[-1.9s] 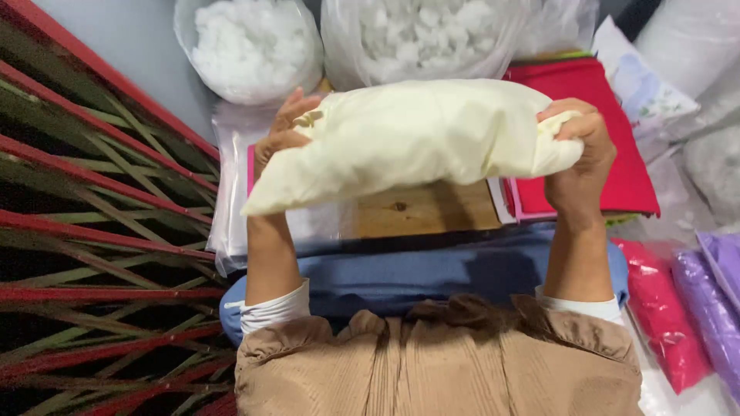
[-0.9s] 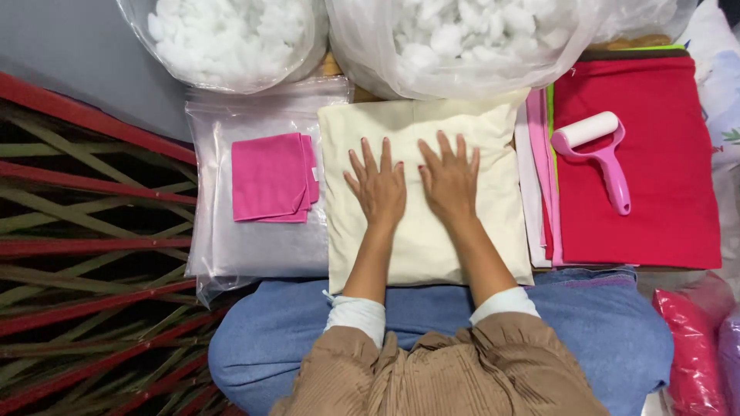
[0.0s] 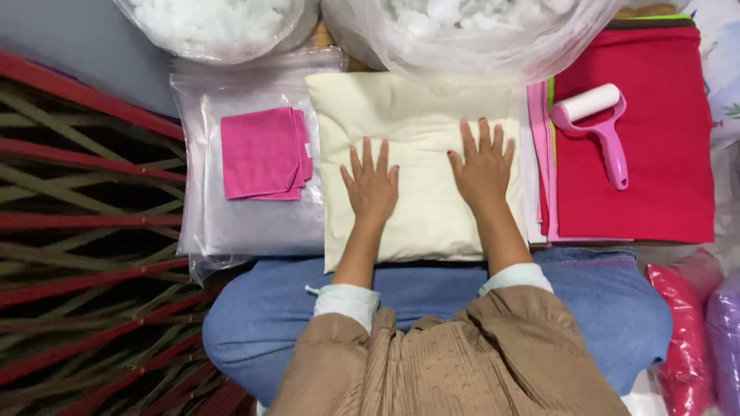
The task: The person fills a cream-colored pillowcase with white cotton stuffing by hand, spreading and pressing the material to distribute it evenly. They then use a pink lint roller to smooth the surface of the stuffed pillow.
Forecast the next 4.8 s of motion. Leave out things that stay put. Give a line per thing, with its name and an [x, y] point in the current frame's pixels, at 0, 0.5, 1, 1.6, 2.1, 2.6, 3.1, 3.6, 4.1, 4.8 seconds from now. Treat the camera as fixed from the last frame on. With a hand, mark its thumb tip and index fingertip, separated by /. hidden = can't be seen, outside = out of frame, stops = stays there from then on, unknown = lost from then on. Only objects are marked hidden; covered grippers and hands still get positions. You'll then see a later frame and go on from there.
cream pillow: [419, 171] [427, 174] [432, 171] [468, 201] [438, 166] [437, 174] [432, 184] [428, 159] [426, 168] [431, 131]
pink lint roller: [601, 127] [601, 127] [601, 127] [601, 127] [601, 127] [601, 127] [601, 127] [601, 127] [601, 127] [603, 91]
left hand: [396, 168]/[385, 144] [401, 206]/[382, 180] [446, 257]/[432, 217] [372, 200]/[362, 174] [374, 281]/[377, 242] [406, 185]/[390, 161] [408, 149]/[382, 127] [387, 94]/[373, 74] [415, 172]/[400, 142] [606, 120]/[621, 93]
right hand: [449, 153]/[464, 124] [464, 200]/[484, 174] [467, 241]/[454, 218] [599, 174]/[594, 163] [497, 254]/[495, 237] [460, 183]/[471, 155] [457, 132]/[476, 110] [470, 94]/[481, 102] [443, 166]/[456, 139] [616, 117]/[629, 98]

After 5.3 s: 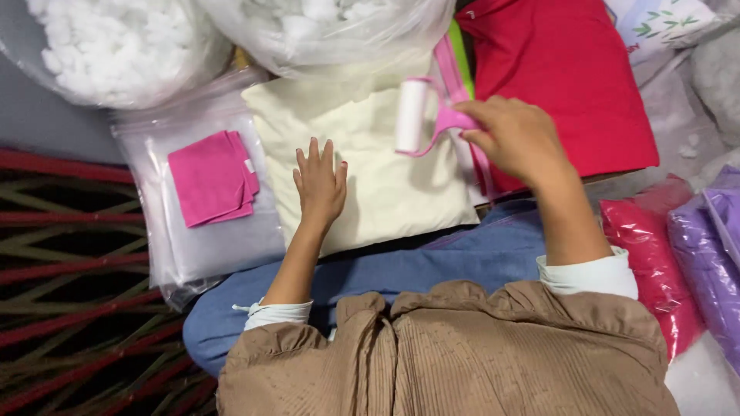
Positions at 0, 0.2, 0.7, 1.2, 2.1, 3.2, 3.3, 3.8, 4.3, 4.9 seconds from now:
pink lint roller: [439, 117] [378, 160] [425, 199] [479, 173] [483, 167] [369, 144] [424, 115] [437, 86] [410, 157] [403, 209]
left hand: [344, 167]/[329, 144] [337, 191]/[328, 167] [338, 196]/[328, 175] [342, 194]/[324, 175] [336, 200]/[320, 180] [323, 156]/[306, 136] [321, 156]/[303, 137] [319, 132]/[311, 114] [328, 167]/[314, 147] [337, 201]/[318, 181]
right hand: [467, 134]/[460, 110] [398, 163]/[388, 147] [447, 204]/[437, 191] [500, 177]/[495, 160] [509, 171]/[500, 157] [389, 145]/[381, 131] [443, 116]/[436, 100] [456, 91]/[452, 68] [433, 164]/[427, 145] [423, 213]/[412, 202]

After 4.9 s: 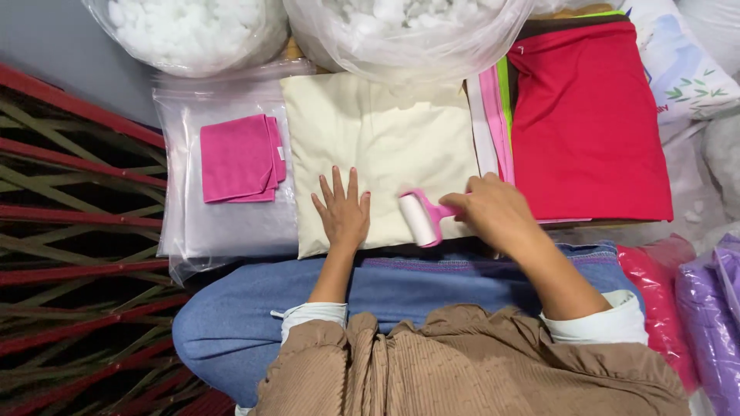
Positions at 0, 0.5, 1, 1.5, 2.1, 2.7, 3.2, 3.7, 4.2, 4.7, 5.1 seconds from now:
cream pillow: [384, 162] [387, 163] [386, 168] [390, 170] [398, 173] [394, 176] [379, 157] [393, 157] [388, 163] stops
pink lint roller: [436, 213] [473, 209] [507, 188] [506, 180] [420, 155] [504, 108] [477, 110] [434, 173] [422, 226] [458, 224] [433, 240]
left hand: [369, 194]/[353, 172] [368, 187]/[352, 165] [363, 174]/[348, 153] [378, 195]/[365, 169] [375, 161]/[359, 137] [351, 139]/[341, 123] [373, 120]/[368, 99] [374, 169]/[363, 145] [372, 208]/[356, 184] [376, 205]/[366, 182] [399, 185]/[394, 163]
right hand: [458, 219]/[449, 206] [496, 217]/[485, 202] [527, 193]/[522, 178] [534, 192]/[526, 168] [444, 161]/[436, 145] [522, 114]/[520, 97] [503, 121]/[502, 102] [458, 185]/[452, 166] [447, 234]/[434, 220] [483, 230]/[473, 217] [458, 247]/[446, 235]

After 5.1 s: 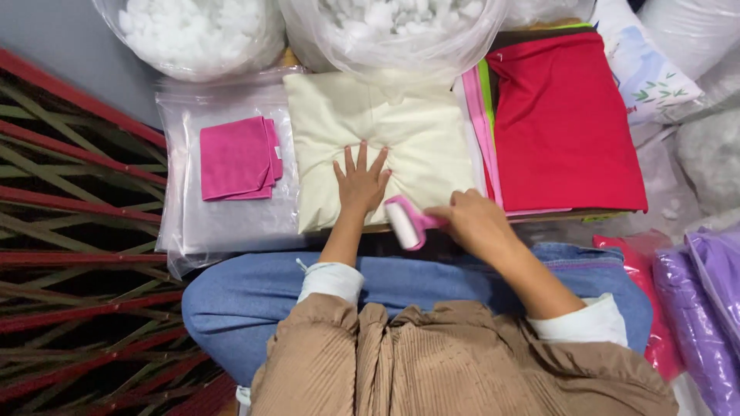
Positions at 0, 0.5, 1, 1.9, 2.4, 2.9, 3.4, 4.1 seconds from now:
pink lint roller: [420, 220] [442, 200] [489, 177] [481, 102] [478, 82] [443, 88] [420, 167] [488, 188]
left hand: [389, 171]/[384, 151] [368, 187]/[351, 164] [360, 221]/[344, 197] [346, 135]/[329, 114] [345, 112]/[333, 93] [369, 106]/[361, 83] [375, 180]/[363, 154] [368, 203]/[353, 178]
right hand: [443, 225]/[432, 215] [467, 207]/[455, 192] [511, 176]/[503, 169] [506, 104]/[501, 90] [511, 84]/[504, 65] [466, 95]/[466, 77] [447, 177]/[440, 159] [518, 198]/[510, 177]

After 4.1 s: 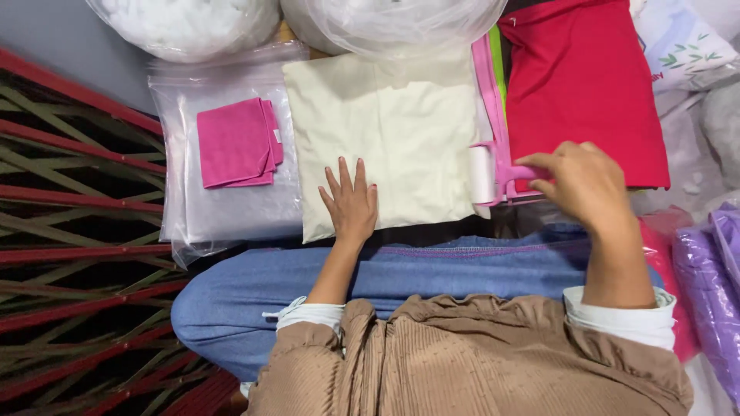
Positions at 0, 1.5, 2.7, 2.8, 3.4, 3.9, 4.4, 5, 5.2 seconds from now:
cream pillow: [384, 143] [382, 153] [386, 124] [384, 123] [385, 133] [387, 131] [377, 135] [486, 204] [480, 185]
pink lint roller: [503, 173] [426, 114] [444, 102] [476, 98] [490, 146] [577, 87] [563, 81] stops
left hand: [374, 188]/[358, 162] [359, 134]/[344, 112] [396, 104]/[388, 70] [390, 104]/[383, 71] [376, 162]/[359, 136] [414, 149]/[407, 129] [453, 134]/[458, 127] [310, 101]/[315, 113] [225, 115]/[233, 119]
right hand: [536, 184]/[528, 162] [449, 118]/[440, 102] [468, 112]/[463, 93] [506, 103]/[501, 85] [522, 162]/[515, 141] [589, 123]/[612, 86] [466, 169]/[462, 160] [705, 212]/[690, 184] outside

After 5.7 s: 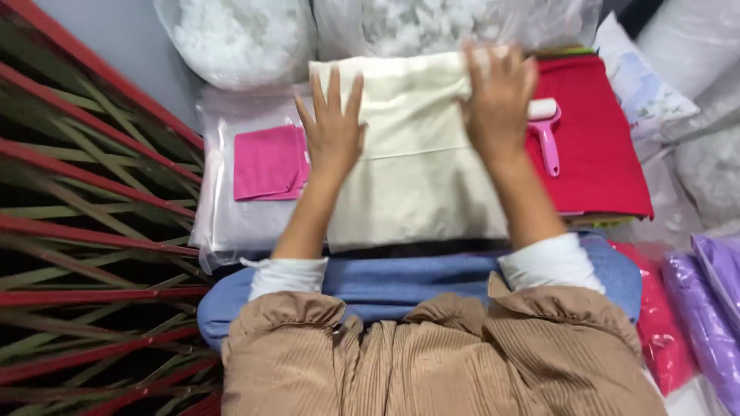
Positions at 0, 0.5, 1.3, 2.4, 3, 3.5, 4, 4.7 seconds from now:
cream pillow: [414, 153] [401, 146] [402, 147] [406, 147] [408, 143] [406, 152] [393, 149] [397, 146]
pink lint roller: [543, 129] [543, 129] [454, 141] [439, 178] [454, 135] [495, 123] [489, 116] [465, 163]
left hand: [363, 126]/[359, 77] [387, 172]/[376, 148] [363, 181]/[353, 159] [384, 179]/[368, 155] [377, 172]/[361, 150] [366, 161]/[350, 141] [372, 170]/[351, 145] [372, 189]/[352, 169]
right hand: [461, 98]/[468, 42] [427, 153]/[427, 138] [473, 150]/[469, 135] [463, 191]/[455, 174] [476, 144]/[470, 128] [513, 134]/[511, 117] [510, 136]/[509, 116] [483, 172]/[478, 156]

